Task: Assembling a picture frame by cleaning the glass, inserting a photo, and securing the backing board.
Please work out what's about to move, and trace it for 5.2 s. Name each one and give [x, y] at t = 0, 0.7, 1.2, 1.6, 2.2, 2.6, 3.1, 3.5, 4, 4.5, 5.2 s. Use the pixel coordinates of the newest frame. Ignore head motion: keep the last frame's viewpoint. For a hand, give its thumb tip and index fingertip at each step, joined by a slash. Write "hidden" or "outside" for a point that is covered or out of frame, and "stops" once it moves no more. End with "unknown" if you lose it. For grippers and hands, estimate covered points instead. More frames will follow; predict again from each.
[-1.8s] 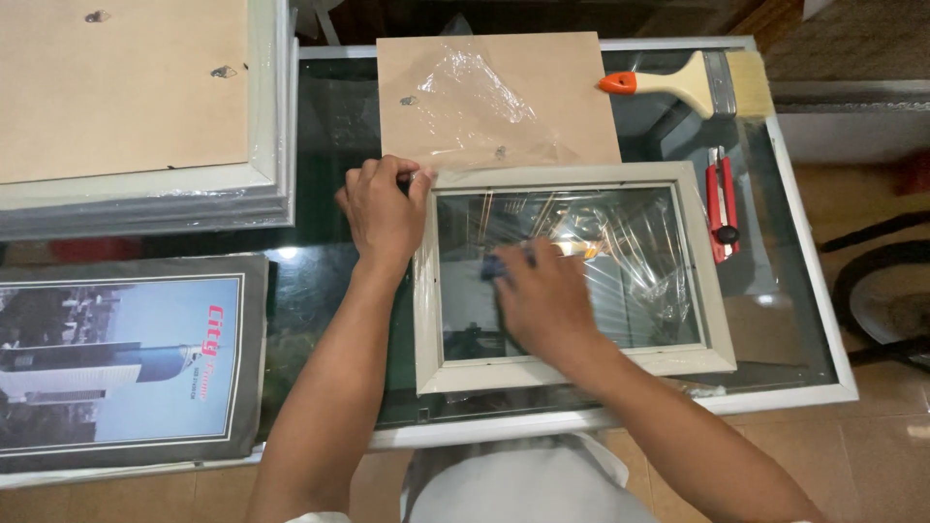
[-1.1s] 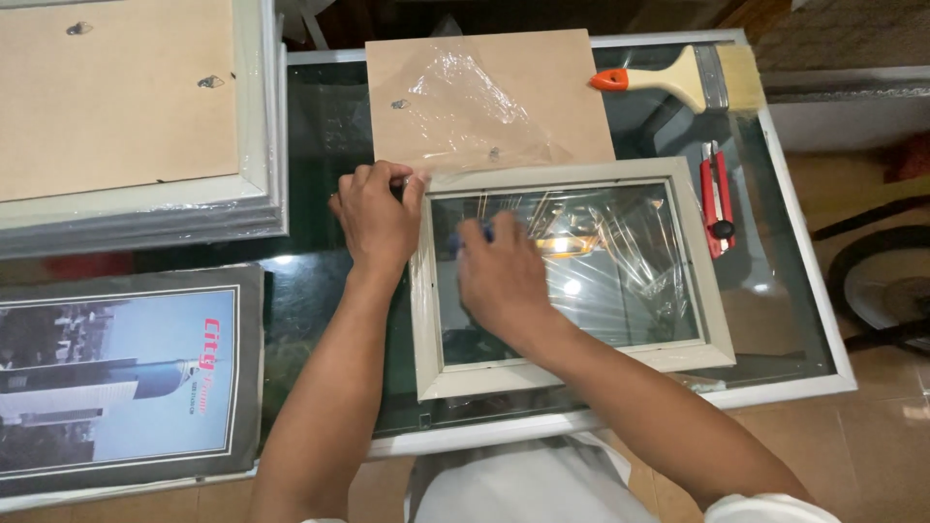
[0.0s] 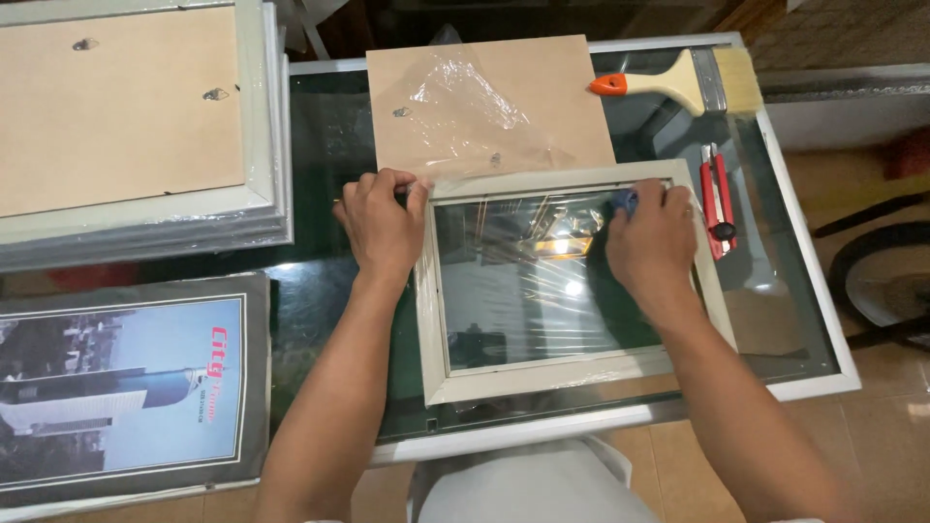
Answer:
blue cleaning cloth: [626, 202] [470, 307] [451, 217] [652, 190] [642, 293] [639, 179] [658, 274] [665, 239] [654, 194] [599, 256] [520, 257]
cream picture frame with glass pane: [574, 280] [571, 280] [572, 279] [569, 280] [562, 297] [570, 280] [568, 281] [565, 280] [565, 279] [569, 278] [577, 276]
left hand: [428, 188]/[412, 188] [424, 192]/[412, 188] [425, 188]/[411, 188] [426, 186]/[412, 188] [428, 185]/[416, 191] [424, 186]/[408, 189] [427, 187]/[411, 190] [425, 186]/[409, 189] [426, 185]/[411, 188] [429, 184]/[411, 187] [407, 175]/[408, 160]
right hand: [621, 216]/[640, 195] [474, 341]/[460, 323] [458, 230]/[450, 208] [649, 202]/[650, 182] [645, 307]/[634, 283] [640, 192]/[654, 173] [655, 284]/[674, 266] [666, 247]/[681, 239] [656, 203]/[673, 191] [599, 270]/[613, 245] [509, 264]/[523, 225]

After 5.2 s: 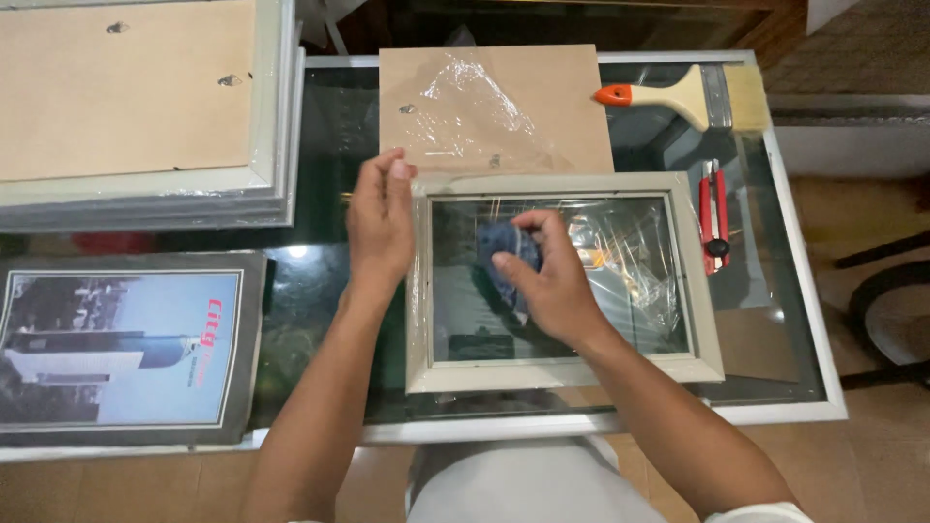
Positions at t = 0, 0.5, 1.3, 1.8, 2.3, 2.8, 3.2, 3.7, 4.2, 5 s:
blue cleaning cloth: [506, 256] [548, 269] [555, 219] [472, 227] [654, 220] [461, 264] [657, 232] [473, 274] [626, 267] [652, 297]
left hand: [401, 168]/[405, 154] [541, 269]/[528, 212] [604, 226]/[581, 217] [471, 240]/[452, 230] [657, 241]/[652, 230] [450, 262]/[432, 254] [667, 256]/[647, 235] [456, 289]/[465, 247] [637, 302]/[634, 280] [641, 325]/[654, 306]
right hand: [494, 261]/[511, 225] [559, 239]/[559, 204] [667, 197]/[667, 171] [679, 204]/[669, 182] stops

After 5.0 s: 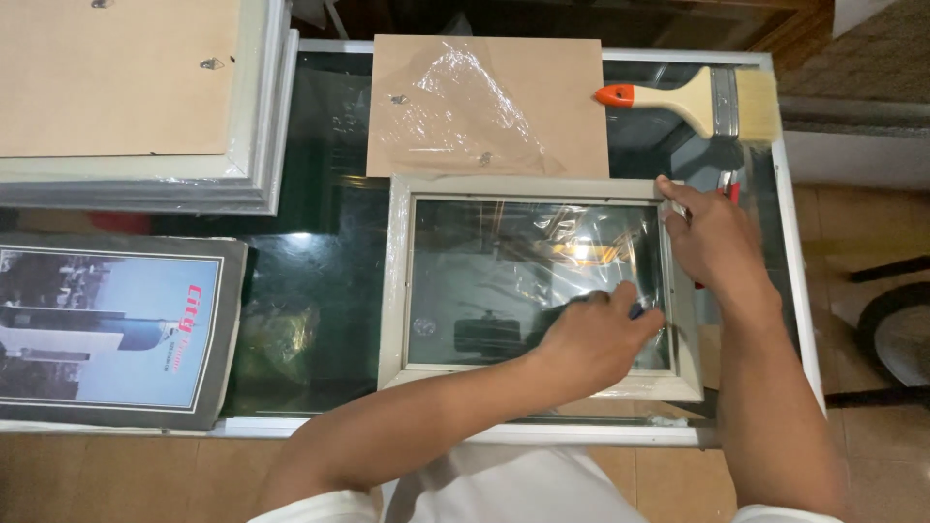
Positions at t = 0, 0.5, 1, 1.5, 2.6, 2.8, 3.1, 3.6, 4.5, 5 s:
blue cleaning cloth: [634, 311] [472, 300] [584, 299] [557, 254] [635, 223] [505, 218] [483, 214] [516, 214] [573, 215] [521, 342]
left hand: [620, 338]/[634, 320] [472, 322]/[472, 301] [590, 324]/[592, 309] [565, 282]/[567, 267] [645, 240]/[644, 226] [517, 243]/[518, 209] [479, 226]/[459, 205] [658, 217]/[649, 204] [565, 228]/[570, 181] [500, 360]/[524, 326]
right hand: [675, 218]/[665, 191] [672, 218]/[665, 191] [666, 219]/[662, 192] [677, 214]/[660, 190] [674, 218]/[661, 190] [673, 218]/[662, 191] [672, 216]/[661, 187] [685, 219]/[661, 189] [591, 190]/[587, 181] [575, 199]/[576, 180]

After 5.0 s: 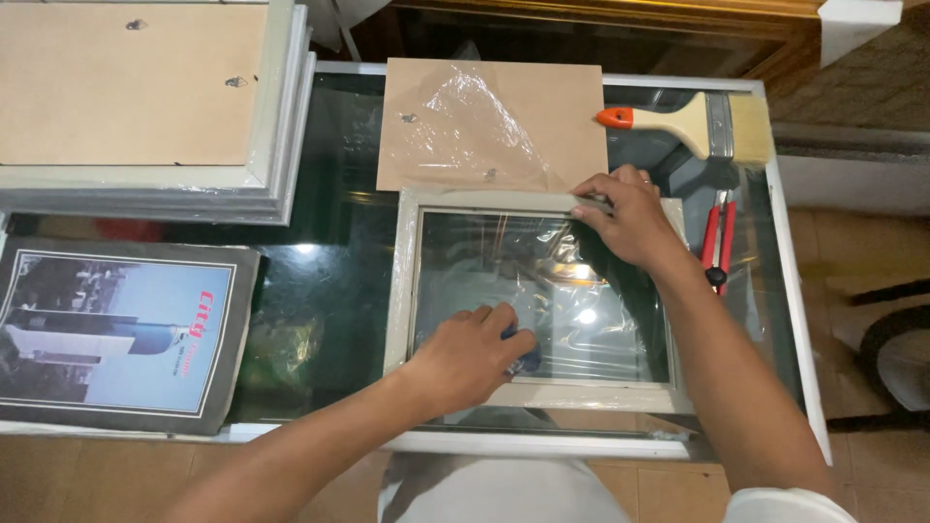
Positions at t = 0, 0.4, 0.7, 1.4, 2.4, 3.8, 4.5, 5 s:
blue cleaning cloth: [523, 353] [530, 222] [505, 280] [490, 249] [457, 348] [439, 252] [479, 281] [528, 290]
left hand: [502, 371]/[526, 337] [522, 239]/[529, 206] [507, 299]/[501, 275] [488, 269]/[484, 244] [442, 370]/[450, 336] [433, 258]/[421, 243] [477, 305]/[464, 274] [637, 285]/[636, 280]

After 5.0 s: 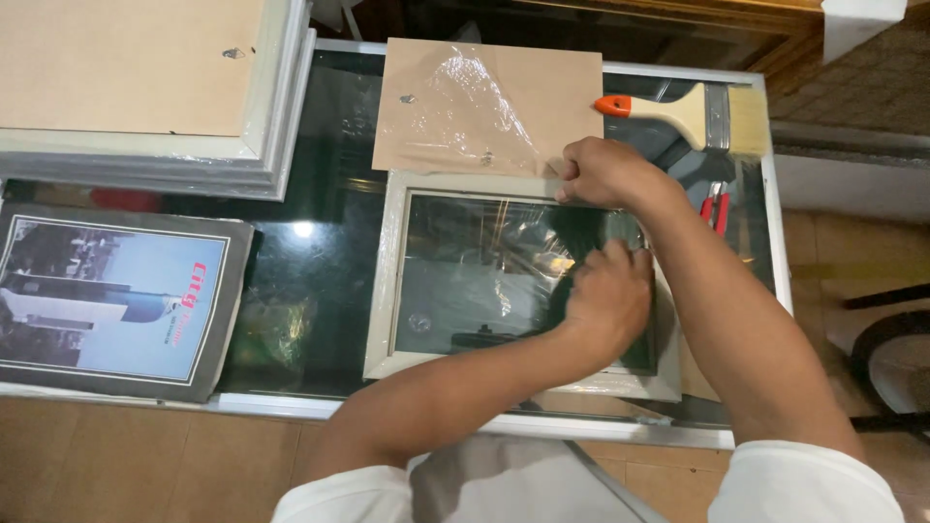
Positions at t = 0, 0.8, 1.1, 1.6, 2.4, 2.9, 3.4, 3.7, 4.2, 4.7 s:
blue cleaning cloth: [520, 273] [604, 292] [589, 311] [539, 316] [514, 287] [567, 294] [604, 270] [589, 272] [559, 251] [469, 231]
left hand: [628, 271]/[627, 267] [595, 304]/[598, 298] [580, 326]/[598, 314] [532, 316]/[547, 311] [506, 288]/[523, 280] [561, 299]/[576, 282] [596, 280]/[616, 270] [582, 277]/[599, 267] [547, 250]/[564, 244] [463, 233]/[466, 211]

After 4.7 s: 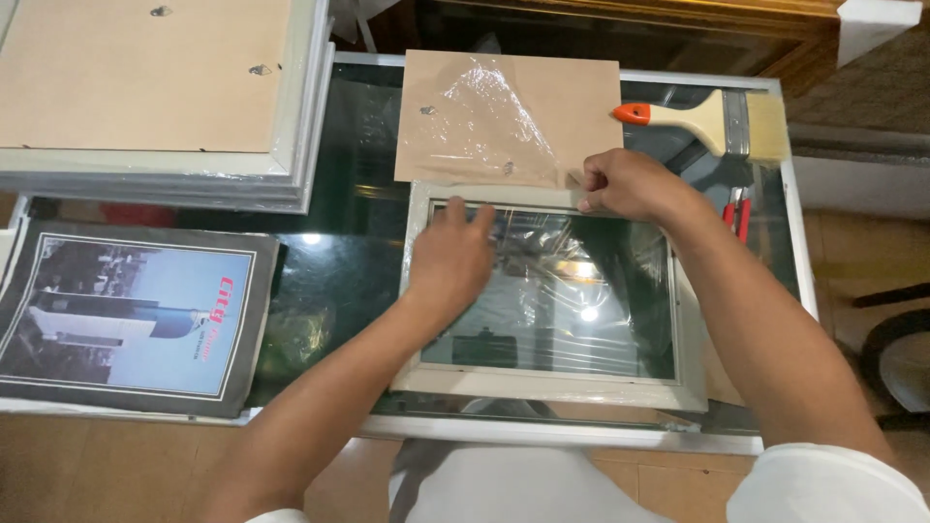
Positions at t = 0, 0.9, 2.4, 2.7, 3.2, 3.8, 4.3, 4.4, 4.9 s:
blue cleaning cloth: [487, 240] [411, 297] [537, 230] [443, 206] [664, 225] [444, 227] [447, 257] [447, 218] [644, 237]
left hand: [481, 242]/[484, 220] [449, 274]/[439, 284] [422, 195]/[417, 175] [422, 195]/[418, 178] [419, 194]/[413, 177] [423, 194]/[418, 180] [421, 193]/[421, 179] [419, 192]/[420, 179] [433, 196]/[418, 178]
right hand: [584, 211]/[590, 199] [586, 210]/[592, 199] [540, 240]/[542, 224] [454, 221]/[454, 209] [654, 236]/[661, 227] [450, 248]/[446, 239] [456, 276]/[453, 271] [455, 233]/[453, 228] [654, 251]/[652, 243]

